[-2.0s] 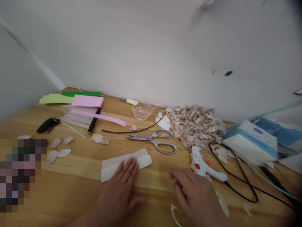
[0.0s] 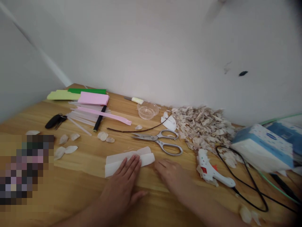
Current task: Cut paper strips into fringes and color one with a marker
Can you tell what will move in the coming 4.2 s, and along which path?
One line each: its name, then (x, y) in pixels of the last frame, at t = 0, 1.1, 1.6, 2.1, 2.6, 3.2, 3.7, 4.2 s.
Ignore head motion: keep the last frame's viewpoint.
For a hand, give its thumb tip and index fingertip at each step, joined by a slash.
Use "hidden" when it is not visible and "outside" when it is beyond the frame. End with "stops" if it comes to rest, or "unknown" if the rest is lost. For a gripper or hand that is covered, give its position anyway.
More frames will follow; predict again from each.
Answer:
folded white paper strip: (129, 161) (129, 160) (129, 159) (127, 159) (127, 159) (125, 158) stops
left hand: (146, 192)/(145, 160) (146, 191)/(144, 159) (145, 190)/(143, 161) (144, 189)/(139, 160) (144, 189)/(139, 160) (142, 185)/(138, 159) (138, 176)/(137, 157) (139, 179)/(138, 157)
right hand: (158, 168)/(154, 167) (158, 170)/(152, 169) (159, 165)/(156, 167) (155, 179)/(153, 182) (153, 171)/(150, 172) (155, 198)/(150, 186) (148, 193)/(145, 172) (155, 180)/(149, 169)

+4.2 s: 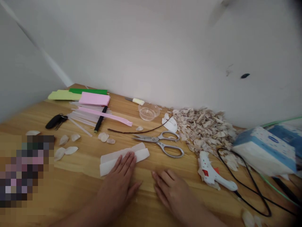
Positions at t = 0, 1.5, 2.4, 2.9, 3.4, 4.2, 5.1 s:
folded white paper strip: (125, 158) (125, 159) (122, 158) (122, 159) (129, 162) (140, 169) (141, 171)
left hand: (140, 182)/(139, 159) (142, 182)/(138, 159) (139, 181)/(134, 158) (139, 182)/(135, 159) (144, 191)/(142, 164) (149, 220)/(157, 181) (144, 188)/(144, 189)
right hand: (156, 183)/(150, 171) (156, 164)/(151, 163) (148, 167)/(145, 165) (153, 161)/(149, 161) (173, 184)/(173, 193) (150, 210)/(152, 177) (162, 188)/(153, 176)

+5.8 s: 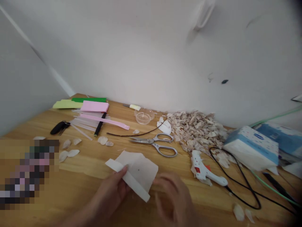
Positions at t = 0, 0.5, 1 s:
folded white paper strip: (134, 173) (134, 164) (134, 154)
left hand: (127, 166)/(132, 161) (130, 163)/(135, 160) (131, 143)/(133, 139)
right hand: (161, 191)/(155, 181) (166, 157)/(163, 147) (163, 168)/(162, 154)

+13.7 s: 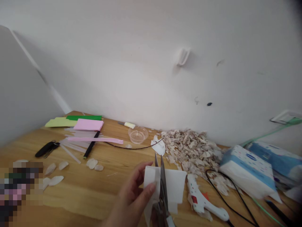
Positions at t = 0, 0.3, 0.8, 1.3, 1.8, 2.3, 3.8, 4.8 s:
folded white paper strip: (159, 189) (159, 189) (149, 184) (132, 176) (128, 179) (131, 205) (112, 209) (112, 212)
silver scissors: hidden hidden hidden hidden (144, 183) (137, 193) stops
left hand: (154, 181)/(152, 164) (155, 183)/(154, 168) (151, 172)/(149, 163) (140, 161)/(138, 159) (136, 160)/(132, 169) (147, 183)/(135, 189) (127, 180)/(125, 188) (125, 179)/(125, 185)

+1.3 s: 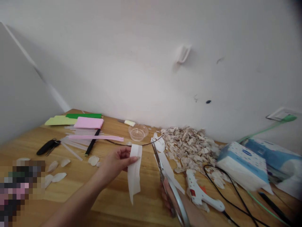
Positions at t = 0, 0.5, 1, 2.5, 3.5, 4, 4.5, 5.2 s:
folded white paper strip: (134, 172) (130, 175) (134, 199) (115, 203) (115, 206) (123, 214) (116, 212) (121, 226)
silver scissors: hidden (145, 179) (139, 188) stops
left hand: (141, 158)/(139, 156) (138, 157)/(133, 166) (149, 178)/(137, 184) (129, 176)/(127, 183) (127, 175)/(127, 180) (136, 191)/(136, 199) (135, 192)/(131, 185) (143, 205)/(141, 194)

